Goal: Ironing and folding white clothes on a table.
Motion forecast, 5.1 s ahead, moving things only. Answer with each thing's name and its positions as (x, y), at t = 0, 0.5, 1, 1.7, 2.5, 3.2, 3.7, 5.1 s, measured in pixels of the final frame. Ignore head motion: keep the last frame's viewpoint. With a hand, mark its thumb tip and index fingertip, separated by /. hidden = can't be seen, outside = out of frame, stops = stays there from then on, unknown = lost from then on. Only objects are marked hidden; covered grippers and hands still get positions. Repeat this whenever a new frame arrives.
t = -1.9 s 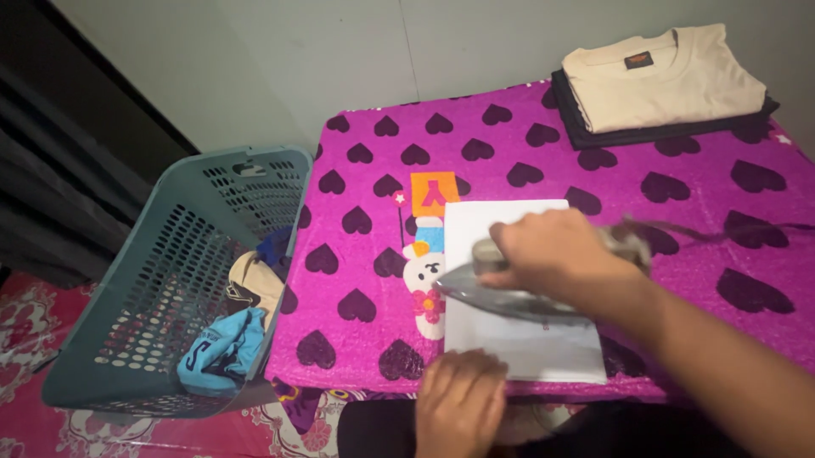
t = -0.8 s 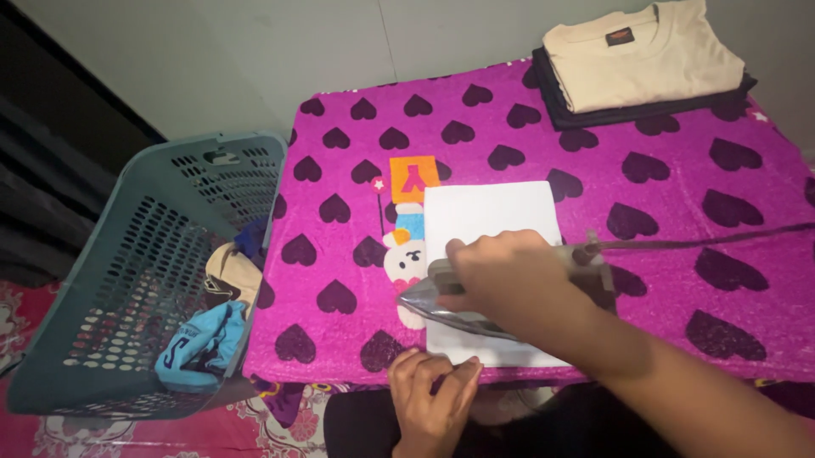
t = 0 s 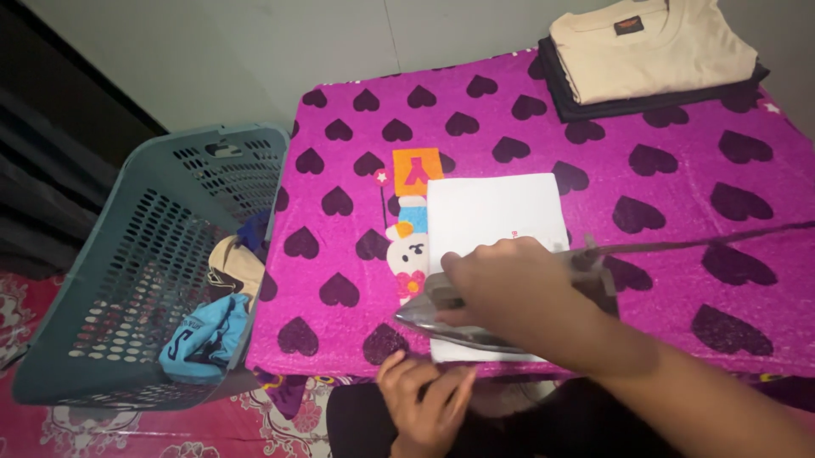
metal clothes iron: (503, 316) (542, 337) (575, 326) (562, 312) (545, 246) (559, 214) (517, 189) (664, 188)
left hand: (468, 367)/(459, 372) (426, 398)/(422, 388) (452, 395)/(452, 387) (488, 383)/(488, 347) (546, 373)/(528, 324) (539, 373)/(530, 327) (536, 370)/(528, 325) (627, 310)/(576, 280)
right hand: (444, 319)/(477, 278) (482, 333)/(517, 301) (506, 324)/(548, 280) (497, 302)/(531, 255) (482, 238)/(526, 199) (497, 203)/(547, 168) (465, 174)/(509, 145) (600, 153)/(652, 137)

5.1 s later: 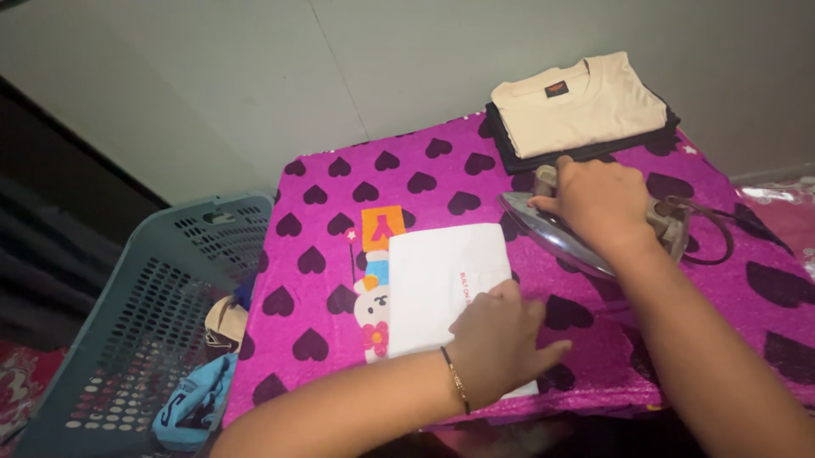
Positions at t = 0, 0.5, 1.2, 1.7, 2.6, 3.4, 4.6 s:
metal clothes iron: (593, 229) (597, 232) (597, 232) (502, 218) (460, 232) (453, 233) (447, 246)
folded white T-shirt: (452, 299) (450, 308) (427, 296) (384, 296) stops
left hand: (565, 343)/(522, 319) (439, 274)/(453, 243) (384, 266)/(382, 248) (384, 270)/(379, 259) (356, 299)/(348, 299) (350, 299)/(346, 298) (346, 298)/(344, 296)
right hand: (533, 202)/(577, 185) (548, 205)/(575, 180) (546, 207)/(576, 184) (457, 188)/(501, 171) (416, 208)/(447, 195) (410, 210)/(441, 194) (403, 221)/(436, 207)

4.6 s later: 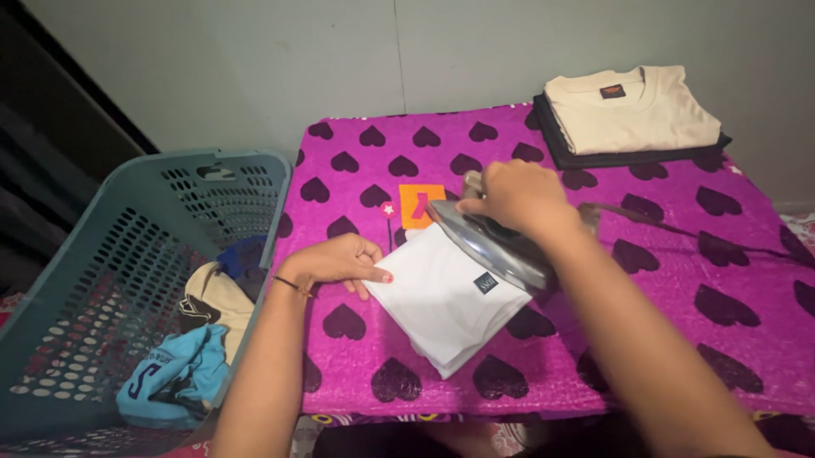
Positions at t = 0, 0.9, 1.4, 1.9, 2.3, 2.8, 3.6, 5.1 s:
metal clothes iron: (507, 237) (482, 244) (481, 261) (501, 258) (457, 266) (459, 276) (461, 289) (528, 273)
left hand: (385, 279)/(379, 277) (386, 274)/(378, 281) (386, 273)/(376, 285) (382, 276)/(374, 286) (376, 279)/(370, 292) (402, 294)/(398, 299) (461, 365)/(463, 358) (468, 377)/(461, 376)
right hand: (465, 205)/(496, 195) (442, 217)/(471, 207) (439, 235)/(466, 222) (462, 226)/(492, 207) (416, 239)/(439, 217) (415, 249)/(439, 233) (413, 272)/(442, 252) (484, 245)/(522, 221)

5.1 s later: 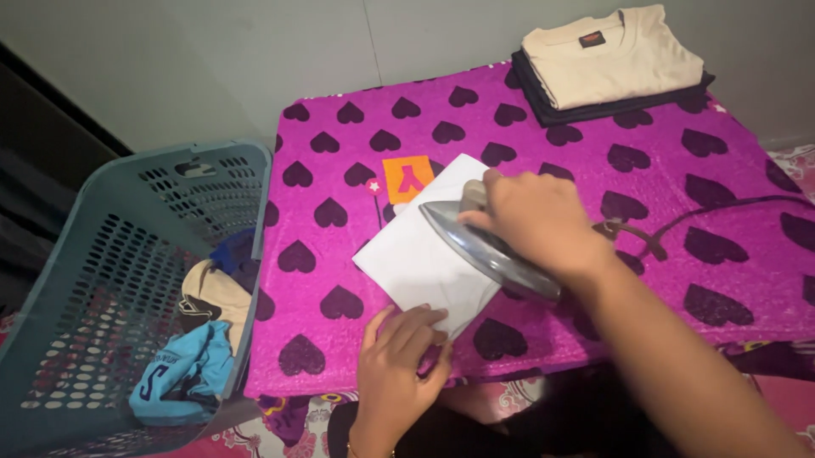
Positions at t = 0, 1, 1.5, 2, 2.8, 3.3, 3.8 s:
metal clothes iron: (507, 242) (600, 248) (516, 198) (502, 188) (684, 214) (725, 197) (718, 201)
folded white T-shirt: (446, 254) (446, 254) (446, 254) (446, 254) (473, 257) (461, 251) (641, 8)
left hand: (451, 349)/(444, 348) (461, 299)/(458, 300) (458, 304)/(457, 303) (456, 304)/(454, 304) (428, 239)/(412, 214) (469, 184)/(462, 178) (601, 49)/(595, 47)
right hand: (460, 217)/(498, 189) (550, 208)/(578, 196) (474, 172)/(508, 157) (459, 163)/(491, 146) (630, 177)/(671, 172) (671, 156)/(714, 159) (668, 169)/(707, 165)

